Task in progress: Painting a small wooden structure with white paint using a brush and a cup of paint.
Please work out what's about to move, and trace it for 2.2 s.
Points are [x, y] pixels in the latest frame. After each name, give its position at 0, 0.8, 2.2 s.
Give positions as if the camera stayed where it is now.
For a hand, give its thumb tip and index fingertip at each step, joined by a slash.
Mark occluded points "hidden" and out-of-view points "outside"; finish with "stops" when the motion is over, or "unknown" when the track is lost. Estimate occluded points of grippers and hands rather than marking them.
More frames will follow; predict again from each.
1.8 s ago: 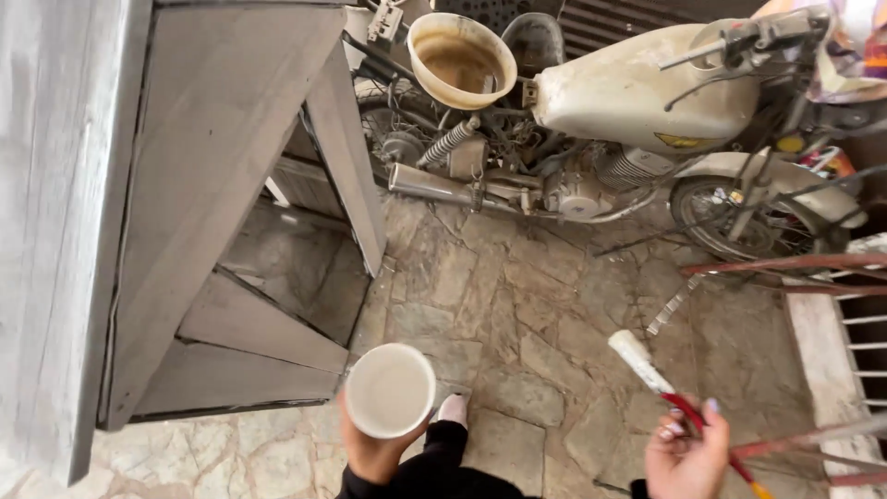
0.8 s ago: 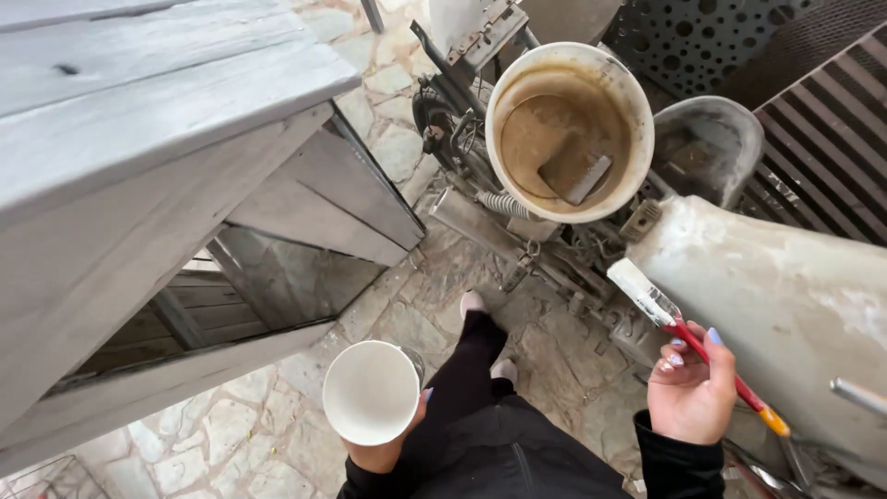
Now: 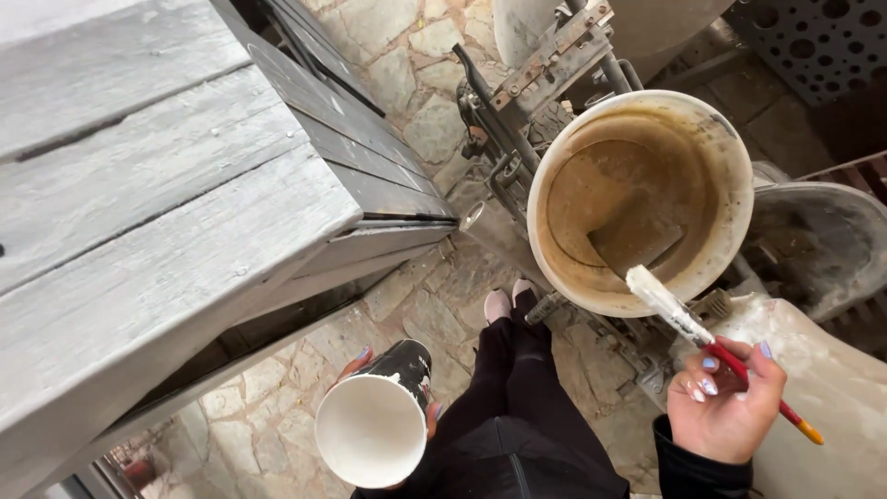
paper paint cup: [376, 419] [405, 458] [359, 493]
red-handled paintbrush: [718, 351] outside [485, 455]
left hand: [349, 423]/[347, 395] [411, 444]/[345, 446] [371, 475]/[295, 498]
right hand: [755, 346]/[726, 349] outside [484, 428]/[471, 433]

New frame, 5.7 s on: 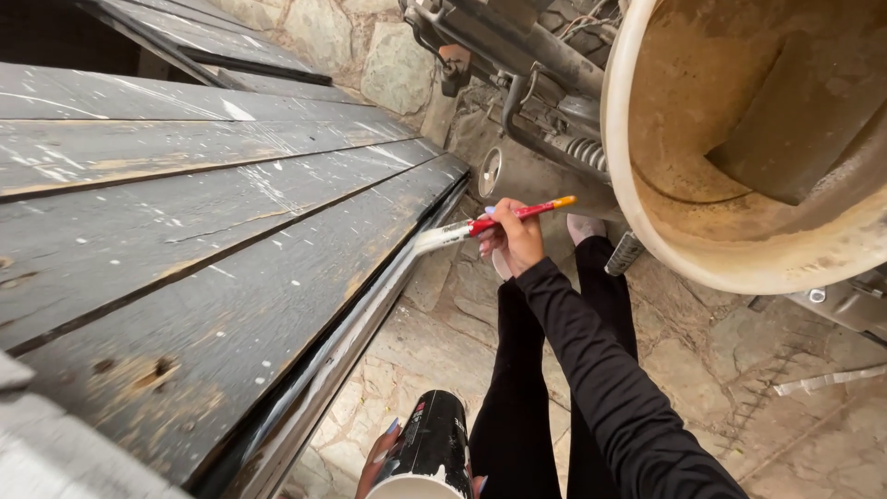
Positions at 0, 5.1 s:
right hand: [489, 209]/[491, 219] [491, 203]/[485, 201]

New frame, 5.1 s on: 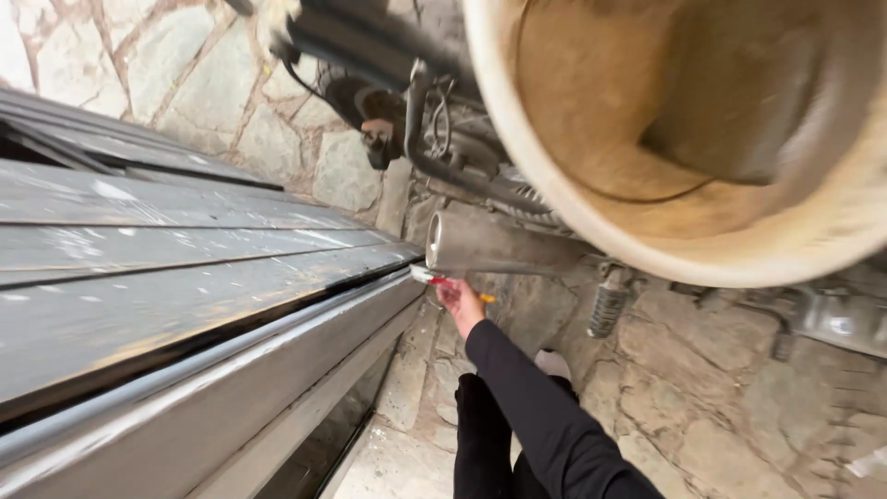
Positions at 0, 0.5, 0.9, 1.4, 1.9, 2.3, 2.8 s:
red-handled paintbrush: [448, 284] [441, 319] [359, 409] hidden outside outside hidden
right hand: [451, 279]/[445, 278] [449, 315]/[434, 307] [360, 418]/[344, 380] unknown

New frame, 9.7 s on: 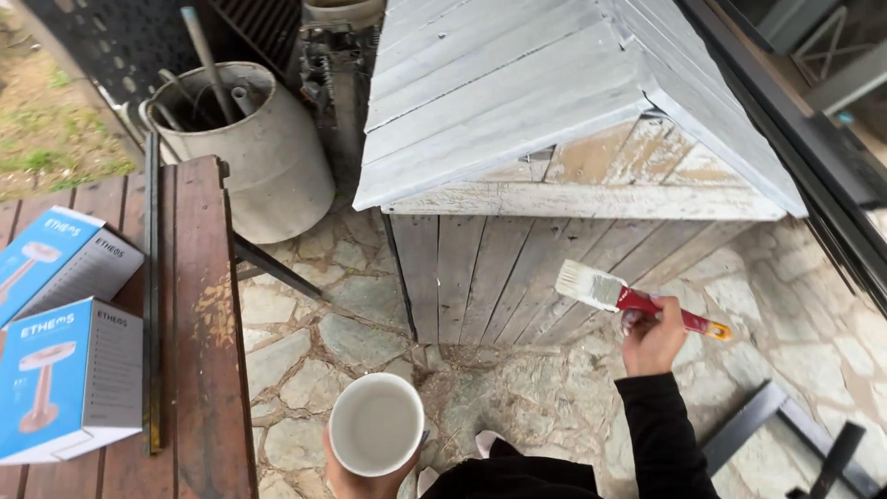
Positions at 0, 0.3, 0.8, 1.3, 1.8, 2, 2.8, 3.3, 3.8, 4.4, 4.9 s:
paper paint cup: [377, 426] [398, 423] [408, 418] [419, 398] [414, 413] [413, 421] [403, 444] [401, 445] [395, 449] stops
red-handled paintbrush: [638, 301] [619, 279] [596, 206] [598, 202] [605, 207] [605, 208] [608, 229] [614, 209] [607, 207] [609, 200] [610, 216]
left hand: [422, 445]/[341, 411] [438, 450]/[363, 402] [460, 431]/[382, 397] [465, 413]/[385, 382] [461, 426]/[378, 400] [460, 434]/[375, 409] [451, 452]/[363, 434] [449, 452]/[362, 439] [443, 452]/[354, 447] stops
right hand: [654, 295]/[650, 304] [620, 247]/[613, 271] [587, 182]/[614, 216] [582, 181]/[609, 212] [592, 186]/[618, 217] [592, 185]/[615, 216] [596, 204]/[627, 238] [599, 187]/[626, 219] [590, 184]/[619, 216] [591, 179]/[618, 208] [594, 195]/[612, 227]

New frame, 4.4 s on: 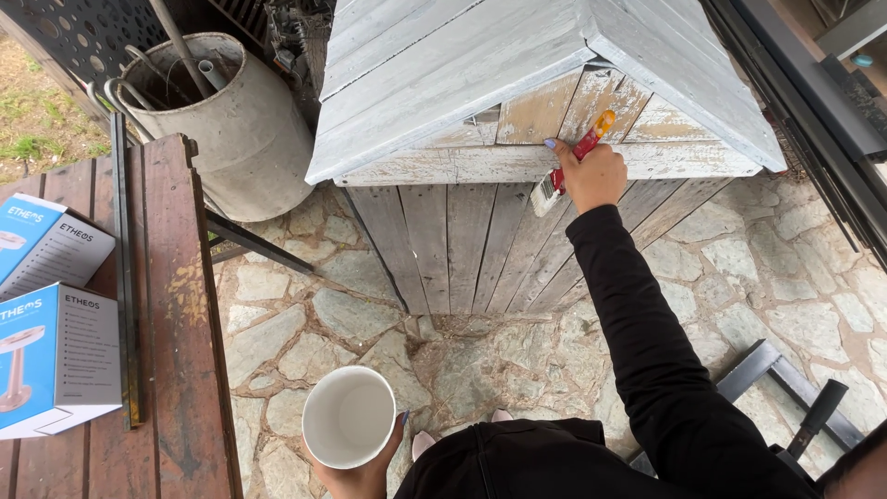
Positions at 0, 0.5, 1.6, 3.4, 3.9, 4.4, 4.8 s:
paper paint cup: [349, 417] [345, 418] [350, 423] hidden hidden [416, 416] [410, 379]
red-handled paintbrush: [572, 162] [571, 179] [552, 172] [559, 165] [560, 168] [614, 217] [644, 172]
right hand: [553, 140]/[582, 170] [554, 156]/[573, 190] [541, 147]/[568, 177] [546, 141]/[559, 172] [543, 144]/[560, 177] [606, 193]/[607, 211] [644, 171]/[650, 156]

